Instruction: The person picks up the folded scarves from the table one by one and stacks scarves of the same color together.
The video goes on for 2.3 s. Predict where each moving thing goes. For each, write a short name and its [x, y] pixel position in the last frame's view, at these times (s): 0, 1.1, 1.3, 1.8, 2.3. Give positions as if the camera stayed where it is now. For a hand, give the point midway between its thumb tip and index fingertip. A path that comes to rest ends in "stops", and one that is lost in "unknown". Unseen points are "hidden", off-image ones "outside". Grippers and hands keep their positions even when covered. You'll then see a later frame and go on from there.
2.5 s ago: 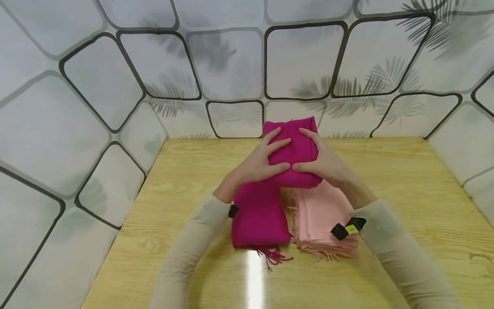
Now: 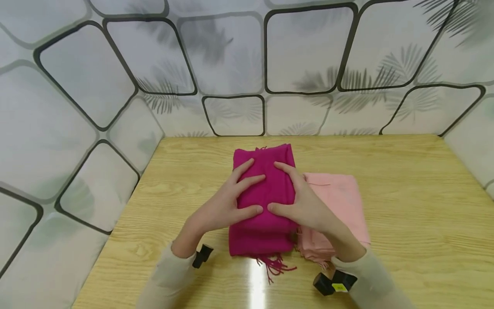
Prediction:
folded magenta scarf: [265, 188] [256, 210] [255, 211] [257, 212] [262, 208]
left hand: [263, 194] [254, 214] [253, 215] [256, 214] [260, 209]
right hand: [269, 183] [259, 203] [259, 205] [262, 205] [266, 200]

